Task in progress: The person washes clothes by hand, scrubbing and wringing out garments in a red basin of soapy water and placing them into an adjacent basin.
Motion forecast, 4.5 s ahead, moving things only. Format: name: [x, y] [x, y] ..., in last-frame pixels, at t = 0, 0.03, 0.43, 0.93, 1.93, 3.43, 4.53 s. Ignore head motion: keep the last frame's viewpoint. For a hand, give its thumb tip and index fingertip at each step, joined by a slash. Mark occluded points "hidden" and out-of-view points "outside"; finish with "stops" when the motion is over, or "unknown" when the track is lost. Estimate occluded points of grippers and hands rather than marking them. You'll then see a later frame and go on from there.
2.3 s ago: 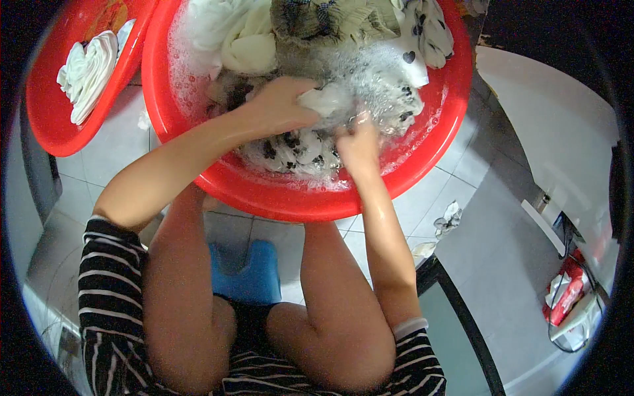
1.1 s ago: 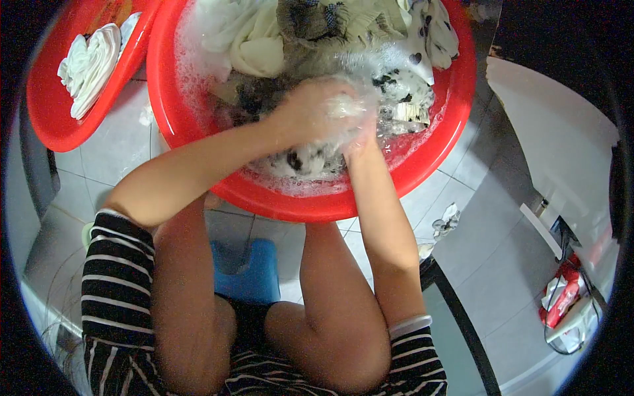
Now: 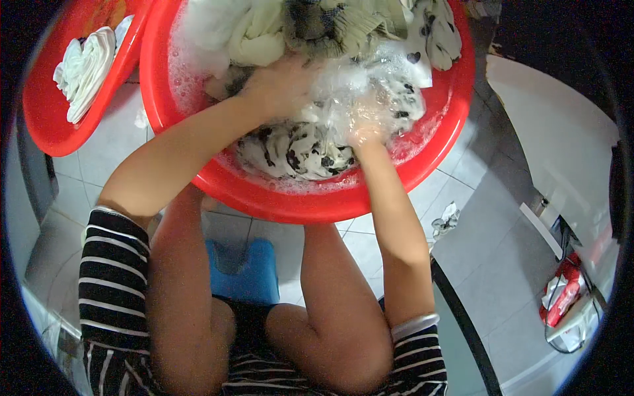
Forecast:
small white cloth with black hearts: [337, 91] [340, 90] [394, 164] [328, 98] [352, 202] [368, 196] [68, 64]
left hand: [324, 95]/[331, 62] [314, 97]/[320, 63] [328, 144]/[346, 116] [319, 106]/[323, 94] [355, 262]/[362, 228] [373, 152]/[387, 166] [25, 139]/[37, 111]
right hand: [351, 93]/[366, 83] [346, 96]/[357, 83] [454, 161]/[431, 137] [336, 125]/[346, 112] [370, 182]/[356, 156] [356, 232]/[346, 218] unknown

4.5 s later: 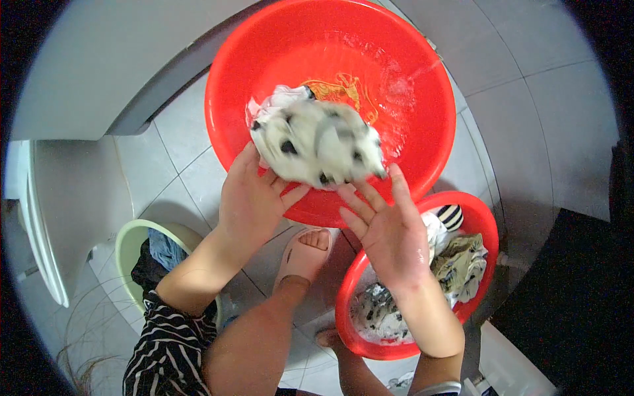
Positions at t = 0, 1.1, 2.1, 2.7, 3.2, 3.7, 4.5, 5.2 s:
small white cloth with black hearts: [317, 144] [287, 117] stops
cream garment with black floral print: [381, 312] [386, 308] [392, 313] [395, 314] [411, 324] [406, 318] [390, 304] [408, 314]
left hand: [254, 154]/[277, 145] [368, 315]/[391, 299] [377, 309]/[386, 303] [384, 315]/[401, 293] [408, 332]/[417, 317] [383, 313]/[407, 298] [388, 286]/[385, 279] [390, 303]/[403, 294]
right hand: [397, 183]/[381, 162] [363, 321]/[384, 300] [402, 312]/[424, 308] [403, 304]/[421, 296] [412, 305]/[410, 292] [409, 326]/[427, 315] [385, 317]/[399, 304] [415, 332]/[427, 323]

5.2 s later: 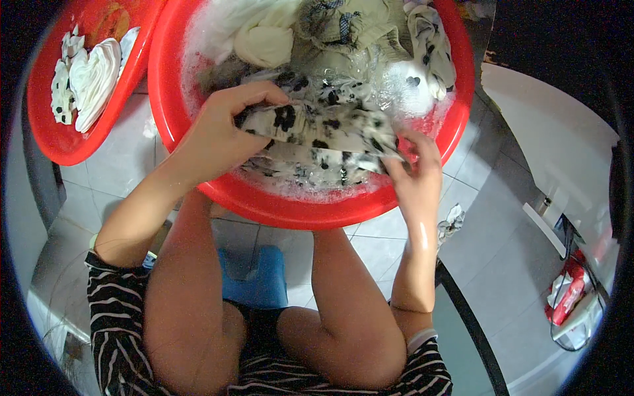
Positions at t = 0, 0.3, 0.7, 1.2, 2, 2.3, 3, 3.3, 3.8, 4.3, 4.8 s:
cream garment with black floral print: [322, 134] [311, 122] [316, 128] [330, 145] [311, 135] [323, 134] [317, 120] [312, 129] [344, 134] [354, 245] hidden
left hand: [263, 134]/[280, 106] [294, 127]/[287, 101] [309, 118]/[305, 107] [255, 107]/[265, 88] [306, 107]/[300, 93] [301, 112]/[302, 96] [306, 122]/[304, 85] [304, 103]/[307, 76] [256, 96]/[251, 69] [327, 339]/[392, 225] [294, 243]/[274, 130]
right hand: [388, 157]/[400, 133] [311, 142]/[329, 126] [335, 133]/[346, 126] [453, 184]/[422, 144] [323, 120]/[335, 117] [383, 146]/[368, 124] [334, 111]/[352, 79] [323, 115]/[336, 84] [447, 153]/[440, 110] [363, 233]/[380, 167] unknown

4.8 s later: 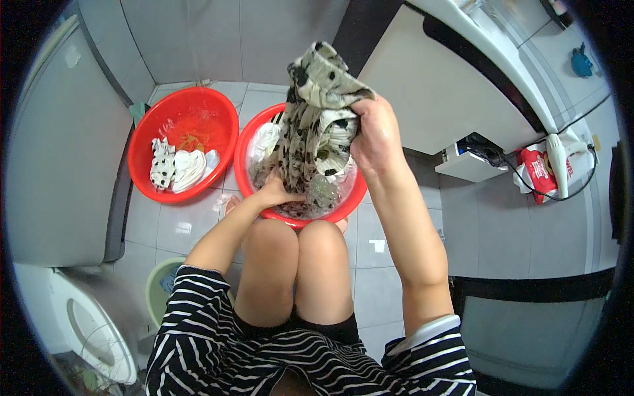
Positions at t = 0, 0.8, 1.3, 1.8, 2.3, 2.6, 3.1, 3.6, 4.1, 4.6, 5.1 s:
cream garment with black floral print: [315, 129] [327, 172] [309, 186] [301, 197] [330, 180] [310, 169] [307, 194] [313, 191] [306, 181] [309, 195] [315, 180]
left hand: [298, 199]/[284, 161] [281, 180]/[282, 162] [285, 205]/[282, 192] [285, 200]/[281, 186] [296, 199]/[294, 177] [299, 181]/[293, 168] [276, 202]/[271, 194] [291, 191]/[288, 187] [279, 170]/[274, 167] [277, 199]/[277, 189] [307, 192]/[305, 183]
right hand: [341, 104]/[328, 83] [368, 159]/[362, 149] [297, 206]/[300, 178] [296, 202]/[294, 192] [361, 177]/[360, 164] [344, 180]/[348, 175] [296, 186]/[288, 193] [299, 181]/[286, 186] [305, 173]/[298, 178] [301, 197]/[297, 200] [301, 174]/[290, 176]

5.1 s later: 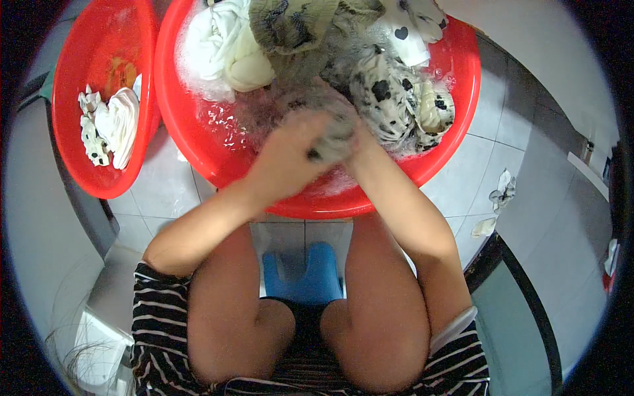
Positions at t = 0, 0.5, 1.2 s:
cream garment with black floral print: [357, 111] [303, 109] [317, 111]
left hand: [334, 149]/[330, 118] [225, 103]/[217, 76] [291, 102]/[285, 85]
right hand: [321, 95]/[295, 95] [333, 151]/[330, 137] [310, 135]/[317, 94]

